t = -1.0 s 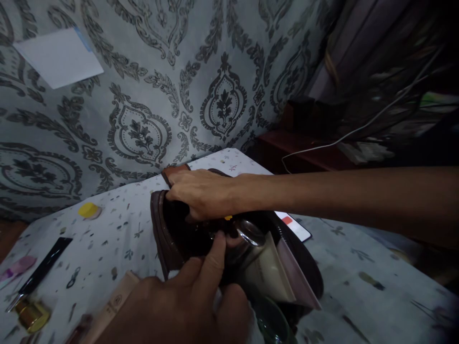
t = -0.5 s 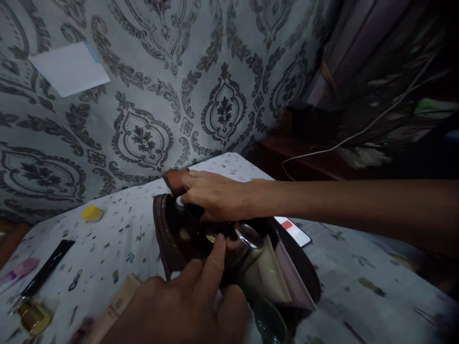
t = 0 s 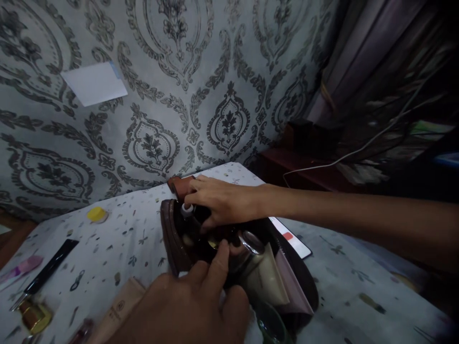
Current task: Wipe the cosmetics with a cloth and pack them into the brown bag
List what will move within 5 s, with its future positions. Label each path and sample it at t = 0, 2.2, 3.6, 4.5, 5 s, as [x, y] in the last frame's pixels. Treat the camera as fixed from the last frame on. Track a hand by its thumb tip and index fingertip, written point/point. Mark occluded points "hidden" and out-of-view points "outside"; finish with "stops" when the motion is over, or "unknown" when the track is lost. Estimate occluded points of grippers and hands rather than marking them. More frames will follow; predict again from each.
gold lipstick: [34, 315] [34, 315] outside outside outside
right hand: [202, 227]/[189, 211] outside outside outside outside

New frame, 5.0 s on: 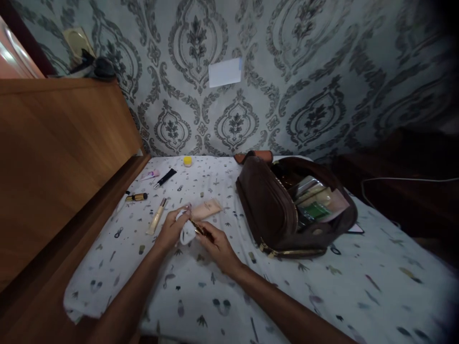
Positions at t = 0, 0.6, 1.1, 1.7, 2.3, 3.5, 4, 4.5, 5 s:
white cloth: [186, 230] [195, 230] [184, 230] [184, 230] [184, 230] [193, 221] [197, 225] [200, 230] [210, 224]
small jar with yellow lid: [187, 161] [187, 161] [187, 161] [191, 160] [195, 176] [209, 226] [207, 238] [217, 226] [221, 219]
gold lipstick: [199, 228] [206, 230] [205, 226] [208, 223] [204, 223] hidden hidden hidden hidden
left hand: [191, 210]/[189, 219] [192, 235]/[198, 224] [189, 204]/[190, 203] [195, 160]/[191, 156] [198, 176]/[197, 174] [191, 225]/[192, 218] unknown
right hand: [195, 234]/[190, 226] [205, 232]/[199, 226] [207, 229]/[202, 219] [211, 227]/[207, 216] [214, 220]/[210, 213] [215, 236]/[213, 222] [207, 265]/[206, 232] [214, 238]/[216, 219] [225, 226]/[213, 221]

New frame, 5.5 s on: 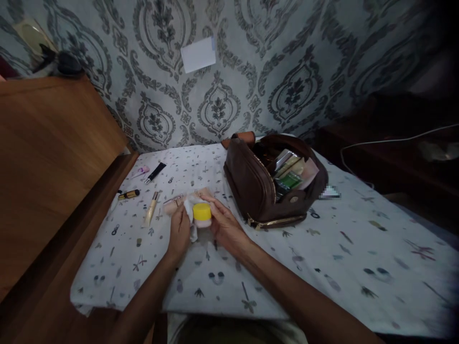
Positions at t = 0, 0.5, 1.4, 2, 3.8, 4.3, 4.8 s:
white cloth: [190, 215] [193, 220] [198, 218] [200, 223] [201, 182] [247, 144] [247, 144]
small jar with yellow lid: [202, 215] [202, 215] [206, 206] [207, 208] [291, 115] [295, 120] [304, 122]
left hand: [189, 205]/[197, 202] [195, 205]/[203, 208] [198, 212]/[202, 213] [201, 214]/[201, 206] [208, 176]/[206, 174] [290, 151]/[312, 147] [302, 156]/[329, 161]
right hand: [210, 203]/[203, 197] [210, 203]/[205, 199] [207, 205]/[205, 204] [205, 210]/[209, 203] [295, 120]/[291, 107] [295, 121]/[290, 114] [304, 126]/[300, 115]

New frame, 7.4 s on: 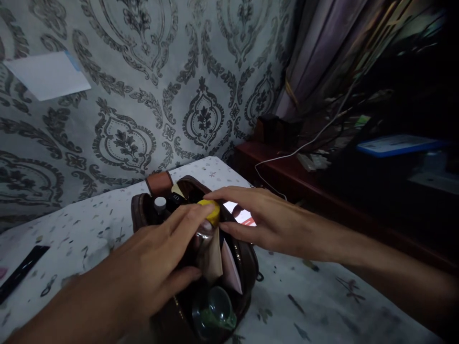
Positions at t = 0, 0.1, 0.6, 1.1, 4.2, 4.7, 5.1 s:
small jar with yellow lid: [209, 211] [210, 211] [207, 211] [208, 210] [200, 214] stops
left hand: [190, 262]/[216, 208] [195, 264]/[217, 207] [195, 254]/[219, 220] [210, 303]/[218, 219] outside outside outside
right hand: [220, 225]/[203, 200] [222, 227]/[204, 202] [223, 276]/[207, 218] [226, 291]/[208, 221] outside outside outside

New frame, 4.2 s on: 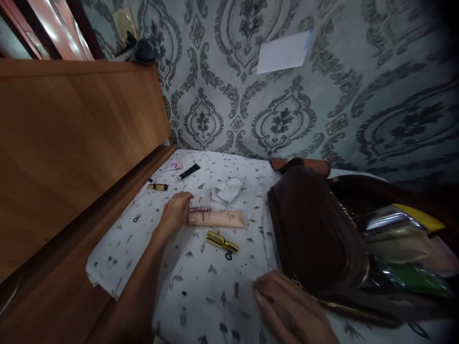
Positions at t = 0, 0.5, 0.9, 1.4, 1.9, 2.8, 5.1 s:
white cloth: [227, 191] [227, 191] [227, 191] [227, 191] [227, 191] [227, 191] [244, 251]
large beige cosmetic tube: [217, 219] [217, 219] [217, 219] [221, 219] [228, 223] [231, 251] [260, 230]
left hand: [188, 198]/[194, 198] [166, 193]/[171, 189] [196, 199]/[198, 197] [211, 225]/[213, 215] [219, 228]/[219, 221] [204, 195]/[214, 201] [250, 236]/[253, 236]
right hand: [261, 300]/[255, 301] [230, 247]/[227, 251] [236, 244]/[231, 248] [242, 246]/[236, 246] [252, 237]/[248, 226] [236, 264]/[226, 244] [277, 245]/[255, 221]

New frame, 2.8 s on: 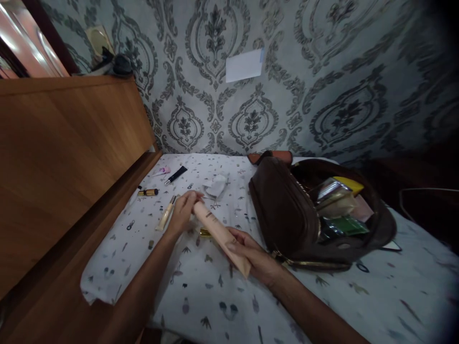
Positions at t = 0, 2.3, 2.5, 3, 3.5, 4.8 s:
white cloth: [215, 186] [232, 235] [221, 222] [239, 240] [228, 245] [225, 258]
large beige cosmetic tube: [221, 236] [242, 214] [236, 224] [253, 213] [248, 217] [241, 217]
left hand: [193, 191]/[201, 196] [235, 220]/[237, 220] [224, 212]/[225, 210] [239, 251]/[239, 229] [220, 250]/[224, 238] [228, 244]/[228, 248]
right hand: [225, 244]/[216, 231] [256, 223]/[238, 208] [243, 228]/[229, 213] [250, 225]/[247, 215] [239, 236]/[240, 218] [236, 246]/[233, 227]

